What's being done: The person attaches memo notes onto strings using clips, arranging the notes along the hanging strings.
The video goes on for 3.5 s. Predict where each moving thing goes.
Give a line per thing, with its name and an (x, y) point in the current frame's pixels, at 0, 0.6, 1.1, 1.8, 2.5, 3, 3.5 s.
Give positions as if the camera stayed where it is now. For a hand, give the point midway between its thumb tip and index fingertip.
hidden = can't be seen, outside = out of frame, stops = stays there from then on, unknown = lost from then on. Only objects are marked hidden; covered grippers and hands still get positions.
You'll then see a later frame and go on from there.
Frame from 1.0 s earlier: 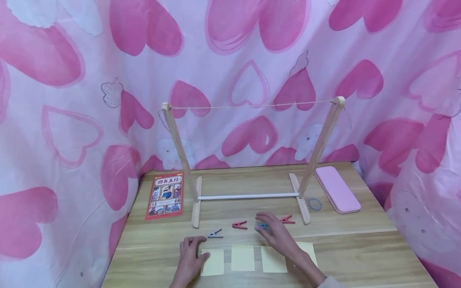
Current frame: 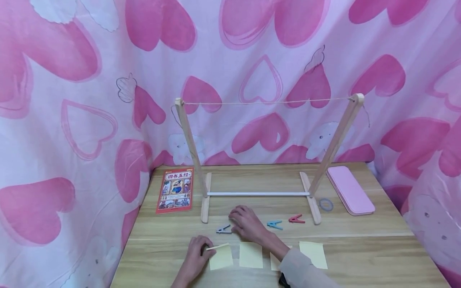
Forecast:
yellow memo note: (221, 257) (208, 252) (207, 247) (207, 235) (216, 178) (213, 134) (215, 122)
gray-blue clothespin: (224, 230) (224, 230) (222, 230) (230, 208) (241, 147) (228, 107) (220, 97)
left hand: (215, 252) (202, 242) (200, 241) (197, 230) (204, 177) (201, 131) (203, 119)
right hand: (231, 225) (226, 232) (226, 230) (231, 210) (246, 146) (232, 98) (223, 86)

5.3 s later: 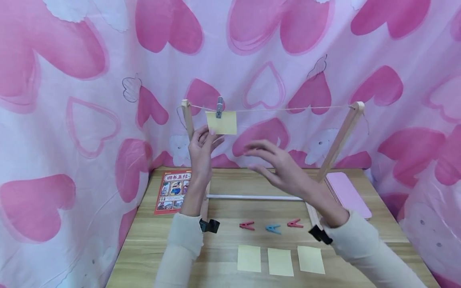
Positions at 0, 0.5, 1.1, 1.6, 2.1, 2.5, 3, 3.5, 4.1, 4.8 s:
yellow memo note: (249, 258) (249, 258) (249, 258) (249, 258) (249, 258) (250, 254) (242, 231) (245, 237) (246, 213) (256, 155)
red clothespin: (247, 226) (247, 226) (247, 226) (247, 226) (247, 226) (247, 226) (250, 222) (254, 220) (268, 197) (276, 137)
left hand: (213, 127) (215, 153) (226, 214) (245, 244) (246, 251) (244, 250) (236, 235) (234, 232) (233, 210) (242, 150)
right hand: (247, 160) (273, 183) (269, 203) (265, 214) (257, 230) (255, 229) (255, 224) (253, 221) (270, 198) (280, 130)

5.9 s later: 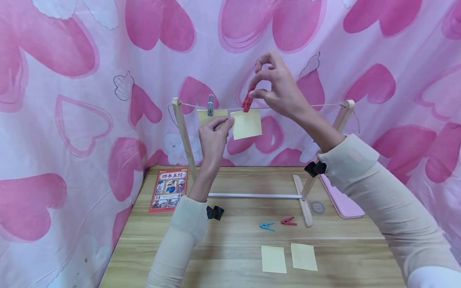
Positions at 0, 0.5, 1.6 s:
red clothespin: (248, 101) (244, 106) (242, 109)

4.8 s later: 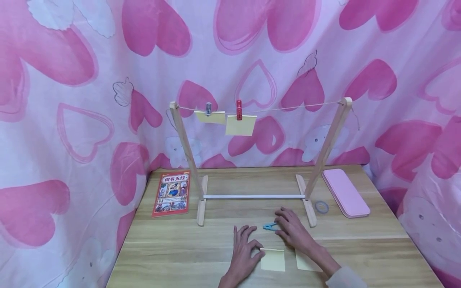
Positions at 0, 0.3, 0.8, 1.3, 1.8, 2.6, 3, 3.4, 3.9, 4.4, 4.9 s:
yellow memo note: (273, 260) (269, 248) (267, 242) (266, 235) (269, 223) (274, 156) (278, 132) (277, 127) stops
light blue clothespin: (270, 227) (270, 226) (271, 224) (275, 219) (283, 203) (291, 139) (282, 102) (277, 105) (274, 108) stops
left hand: (265, 253) (262, 245) (258, 239) (257, 234) (259, 220) (261, 152) (266, 129) (265, 123) (265, 121) (263, 122) (266, 127)
right hand: (277, 229) (276, 228) (276, 224) (277, 218) (286, 204) (298, 134) (285, 94) (280, 94) (277, 101) stops

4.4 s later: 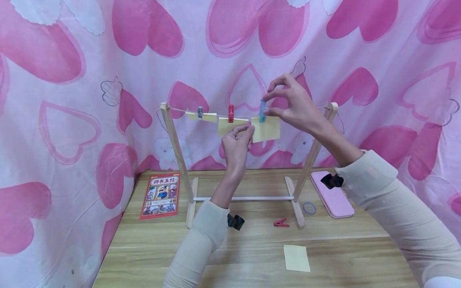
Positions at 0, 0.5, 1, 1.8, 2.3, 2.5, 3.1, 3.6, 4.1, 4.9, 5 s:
yellow memo note: (297, 258) (297, 258) (297, 258) (297, 258) (297, 258) (297, 258) (297, 263) (284, 254) (269, 239) (266, 236) (266, 236)
left hand: (254, 124) (257, 130) (257, 139) (248, 195) (276, 239) (289, 251) (292, 262) (277, 248) (260, 237) (256, 230) (256, 230)
right hand: (266, 105) (266, 104) (261, 184) (298, 206) (293, 211) (291, 215) (282, 222) (282, 223) (284, 224) (289, 226) (289, 226)

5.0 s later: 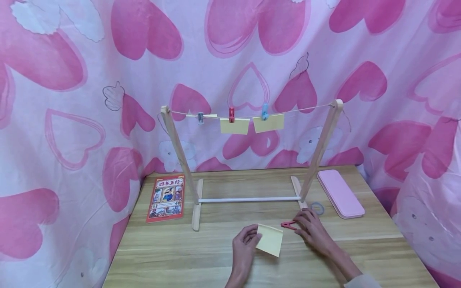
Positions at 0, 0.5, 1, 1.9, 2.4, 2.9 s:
yellow memo note: (269, 240) (271, 240) (274, 225) (301, 152) (304, 133) (303, 126)
red clothespin: (288, 225) (296, 222) (304, 209) (324, 123) (311, 100) (307, 103)
left hand: (261, 232) (263, 232) (266, 225) (289, 151) (292, 133) (291, 126)
right hand: (295, 228) (300, 221) (308, 207) (329, 118) (314, 91) (308, 95)

